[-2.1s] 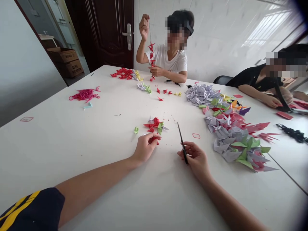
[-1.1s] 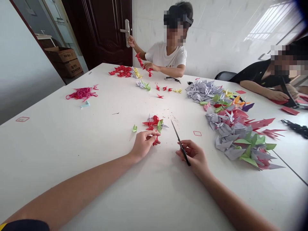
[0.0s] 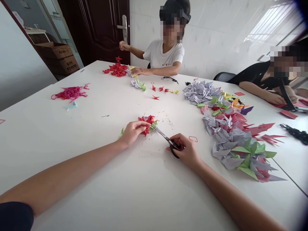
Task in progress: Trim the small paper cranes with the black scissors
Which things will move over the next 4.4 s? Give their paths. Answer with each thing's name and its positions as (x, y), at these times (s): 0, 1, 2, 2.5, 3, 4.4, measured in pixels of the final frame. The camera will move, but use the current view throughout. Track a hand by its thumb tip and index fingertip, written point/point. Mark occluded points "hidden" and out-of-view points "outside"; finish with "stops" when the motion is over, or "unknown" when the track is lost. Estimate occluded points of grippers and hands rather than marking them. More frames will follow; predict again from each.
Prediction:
left hand: (148, 127)/(151, 126) (151, 131)/(153, 124) (149, 129)/(149, 126) (146, 129)/(150, 126) (142, 131)/(151, 127) (143, 130)/(149, 127)
right hand: (167, 147)/(170, 141) (170, 148)/(171, 143) (172, 146)/(171, 143) (174, 146)/(171, 143) (176, 146)/(172, 143) (172, 147)/(170, 145)

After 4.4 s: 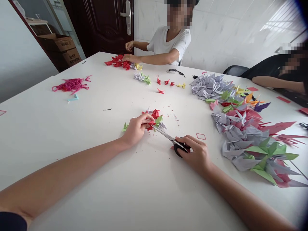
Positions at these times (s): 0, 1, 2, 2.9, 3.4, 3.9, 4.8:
black-handled scissors: (172, 140) (172, 141) (172, 141) (171, 143) (169, 142) (177, 135) (171, 138)
small red paper crane: (150, 125) (149, 125) (149, 126) (149, 125) (150, 125) (157, 130) (151, 123)
left hand: (146, 126)/(153, 123) (145, 126)/(148, 127) (144, 127)/(147, 128) (144, 127)/(147, 128) (150, 125)/(148, 126) (156, 128)/(153, 129) (151, 123)/(151, 121)
right hand: (177, 144)/(175, 142) (175, 146)/(175, 143) (177, 145)/(175, 143) (177, 147)/(175, 146) (174, 150)/(173, 147) (172, 143)/(177, 142) (173, 146)/(175, 142)

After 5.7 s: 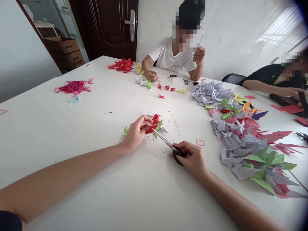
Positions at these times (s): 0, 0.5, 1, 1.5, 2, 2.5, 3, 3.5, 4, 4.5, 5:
small red paper crane: (152, 128) (151, 131) (153, 133) (153, 134) (153, 133) (155, 135) (155, 136) (155, 137) stops
left hand: (150, 126)/(152, 125) (151, 127)/(149, 127) (155, 131)/(148, 127) (156, 131)/(148, 124) (157, 130)/(148, 124) (158, 132)/(150, 127) (157, 133)/(151, 127) (157, 135)/(156, 125) stops

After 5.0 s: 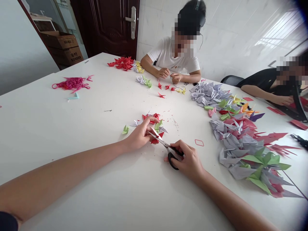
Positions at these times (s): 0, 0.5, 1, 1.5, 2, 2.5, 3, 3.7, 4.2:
black-handled scissors: (167, 146) (175, 140) (172, 145) (171, 147) (175, 141) (174, 142) (172, 144) (177, 108) (177, 126)
small red paper crane: (156, 138) (153, 131) (151, 129) (150, 128) (150, 127) (150, 127) (151, 127) (167, 89) (169, 94)
left hand: (157, 137)/(158, 124) (155, 129)/(151, 129) (152, 127)/(149, 129) (150, 127)/(149, 129) (149, 127)/(149, 128) (148, 126)/(158, 125) (149, 126)/(157, 124) (145, 124)/(150, 120) (146, 129)/(154, 122)
right hand: (168, 156)/(172, 149) (171, 151)/(177, 143) (172, 152)/(175, 148) (173, 153)/(173, 150) (174, 151)/(178, 143) (172, 151)/(176, 143) (174, 151)/(173, 146) (172, 114)/(180, 113) (172, 130)/(178, 128)

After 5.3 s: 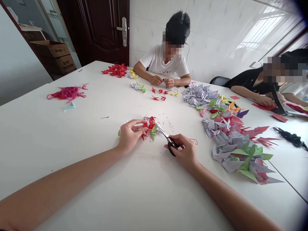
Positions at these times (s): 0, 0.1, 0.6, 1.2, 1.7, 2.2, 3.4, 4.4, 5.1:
small red paper crane: (146, 125) (145, 125) (147, 124) (152, 141) (157, 147) (150, 139) (146, 128) (147, 129) (147, 131)
left hand: (148, 128)/(147, 123) (148, 127)/(146, 122) (148, 126)/(148, 124) (147, 127)/(147, 129) (159, 150)/(161, 146) (156, 139)/(157, 142) (149, 127)/(148, 126) (151, 129)/(149, 124) (151, 130)/(152, 126)

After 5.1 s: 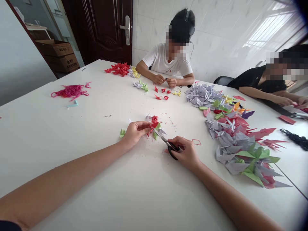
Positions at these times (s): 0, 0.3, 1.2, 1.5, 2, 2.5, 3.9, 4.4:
left hand: (154, 129)/(154, 125) (154, 129)/(153, 125) (152, 126)/(152, 125) (151, 128)/(149, 128) (153, 129)/(151, 129) (150, 129)/(149, 129) (150, 128)/(147, 123) (150, 128)/(148, 123)

